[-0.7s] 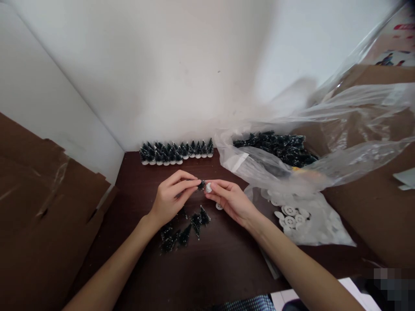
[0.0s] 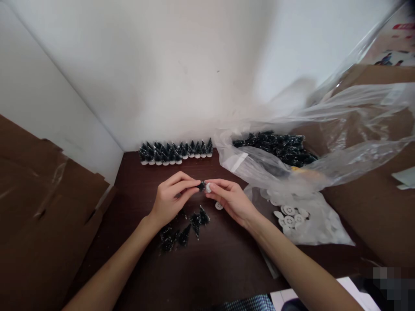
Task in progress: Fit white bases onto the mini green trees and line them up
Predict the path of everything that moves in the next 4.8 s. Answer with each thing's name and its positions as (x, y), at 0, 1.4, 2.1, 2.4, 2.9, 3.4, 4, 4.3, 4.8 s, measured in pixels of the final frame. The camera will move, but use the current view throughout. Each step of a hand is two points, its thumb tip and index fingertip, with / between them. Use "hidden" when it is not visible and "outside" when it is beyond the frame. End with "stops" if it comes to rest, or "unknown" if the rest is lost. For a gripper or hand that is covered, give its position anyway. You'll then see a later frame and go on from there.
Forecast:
mini green tree: (201, 186) (198, 182) (198, 184) (199, 184) (200, 184) (198, 181) (195, 179) (182, 172) (178, 167)
round white base: (208, 187) (202, 192) (200, 194) (200, 195) (201, 194) (201, 186) (196, 185) (184, 177) (180, 175)
left hand: (197, 187)/(202, 184) (202, 194)/(199, 163) (202, 199)/(200, 165) (202, 197)/(201, 166) (203, 197)/(202, 166) (196, 189)/(203, 168) (195, 188)/(199, 167) (183, 179)/(185, 160) (180, 176)/(179, 155)
right hand: (209, 185)/(206, 182) (205, 190)/(205, 188) (202, 195)/(204, 185) (202, 196)/(205, 185) (203, 196)/(207, 186) (204, 197)/(209, 179) (202, 200)/(204, 182) (203, 194)/(205, 184) (203, 194)/(202, 188)

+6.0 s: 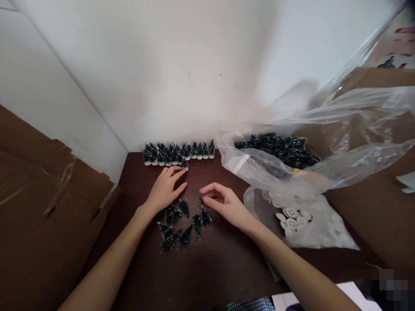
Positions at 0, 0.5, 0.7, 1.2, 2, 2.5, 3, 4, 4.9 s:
mini green tree: (197, 223) (197, 223) (197, 223) (197, 223) (197, 223) (197, 223) (197, 223) (204, 212) (198, 244)
round white base: (220, 208) (220, 208) (220, 208) (220, 208) (220, 208) (220, 208) (221, 200) stops
left hand: (186, 182)/(189, 170) (188, 184)/(190, 175) (189, 184)/(191, 173) (191, 185)/(193, 173) (192, 184)/(193, 171) (192, 188)/(197, 183) (195, 212)/(199, 202) (199, 211)/(204, 209) (197, 237)/(205, 227)
right hand: (203, 199)/(201, 194) (203, 201)/(200, 198) (203, 202)/(199, 198) (203, 203)/(199, 199) (202, 205)/(197, 201) (211, 190)/(209, 193) (218, 207)/(216, 202) (223, 201)/(214, 198) (221, 201)/(215, 198)

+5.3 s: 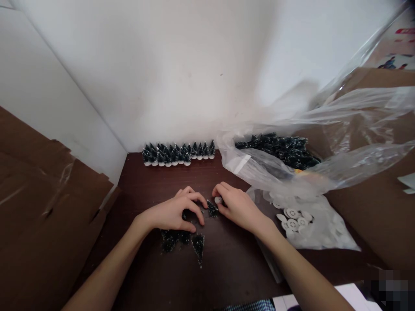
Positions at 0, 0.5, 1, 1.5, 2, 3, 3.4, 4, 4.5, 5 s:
mini green tree: (198, 245) (198, 245) (207, 238) (206, 228) (198, 185) (173, 180) (173, 180) (182, 183) (189, 186) (190, 189)
round white base: (219, 200) (219, 200) (218, 200) (218, 201) (219, 200) (218, 201) (216, 204) (214, 204) (209, 189) (208, 189)
left hand: (198, 231)/(203, 229) (199, 249)/(209, 234) (197, 235)/(202, 234) (203, 218)/(202, 223) (191, 181)/(184, 188) (180, 168)/(176, 173) (180, 168)/(176, 172) (187, 174)/(183, 174) (198, 189)/(199, 183) (201, 192)/(206, 189)
right hand: (222, 203)/(215, 198) (223, 202)/(215, 198) (223, 203)/(215, 198) (223, 202)/(215, 198) (223, 202)/(216, 200) (223, 204)/(213, 202) (221, 206)/(212, 206) (219, 206)/(210, 205) (208, 193)/(207, 186) (209, 190)/(206, 184)

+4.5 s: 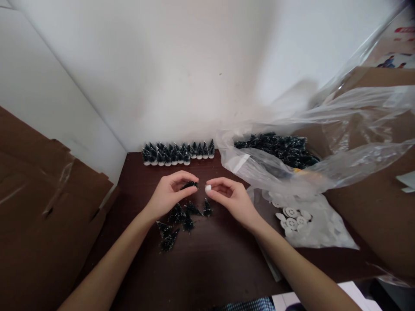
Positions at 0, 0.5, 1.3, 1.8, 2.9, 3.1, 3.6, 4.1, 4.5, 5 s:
mini green tree: (189, 185) (189, 188) (192, 189) (198, 187) (199, 186) (200, 187) (198, 187) (199, 186) (196, 190) (183, 183)
round white base: (208, 188) (208, 188) (208, 189) (208, 189) (208, 188) (209, 188) (207, 190) (208, 189) (204, 193) (186, 184)
left hand: (198, 188)/(199, 182) (201, 191)/(205, 189) (200, 191)/(206, 189) (201, 191)/(207, 190) (196, 192)/(206, 173) (196, 192)/(208, 174) (197, 194)/(207, 174) (202, 193)/(196, 163) (206, 197)/(204, 171) (187, 186)/(182, 154)

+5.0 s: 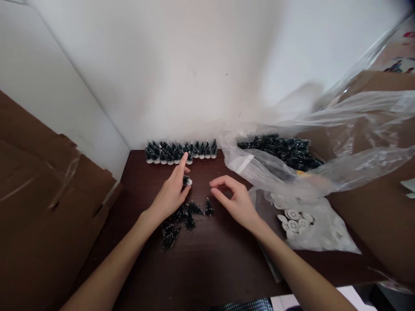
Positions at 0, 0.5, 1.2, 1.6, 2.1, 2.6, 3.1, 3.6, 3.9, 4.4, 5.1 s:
mini green tree: (185, 181) (196, 181) (194, 177) (195, 175) (195, 174) (194, 176) (196, 174) (196, 172) (196, 175) (199, 172) (194, 159)
round white base: (189, 182) (188, 180) (188, 179) (186, 177) (188, 175) (188, 176) (193, 178) (193, 178) (192, 178) (195, 176) (194, 165)
left hand: (190, 185)/(186, 153) (187, 184)/(185, 154) (189, 181)/(186, 157) (190, 177)/(189, 163) (190, 178)/(188, 167) (191, 179)/(189, 167) (192, 181)/(191, 169) (191, 179)/(186, 161) (191, 179)/(183, 158) (187, 176)/(184, 160) (190, 179)/(196, 174)
right hand: (214, 189)/(211, 188) (205, 191)/(203, 188) (200, 178)/(199, 176) (201, 173)/(198, 171) (200, 170)/(198, 170) (200, 172)/(197, 172) (197, 175)/(193, 169) (194, 180)/(193, 166) (196, 181)/(192, 171) (198, 176)/(196, 170) (197, 166)/(199, 156)

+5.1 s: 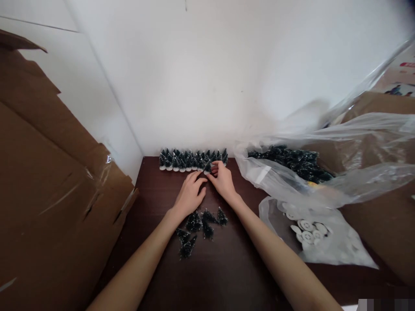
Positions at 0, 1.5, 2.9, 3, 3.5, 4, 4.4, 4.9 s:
mini green tree: (222, 219) (222, 219) (222, 219) (222, 219) (221, 206) (215, 197) (213, 186) (214, 185)
round white base: hidden hidden hidden hidden hidden (254, 213) (221, 186) (223, 191)
right hand: (209, 174)/(211, 164) (213, 240)/(202, 237) (288, 226)/(281, 227) (286, 222)/(279, 218) (294, 228)/(280, 216) (257, 216)/(253, 207) (224, 186)/(223, 182) (226, 189)/(222, 186)

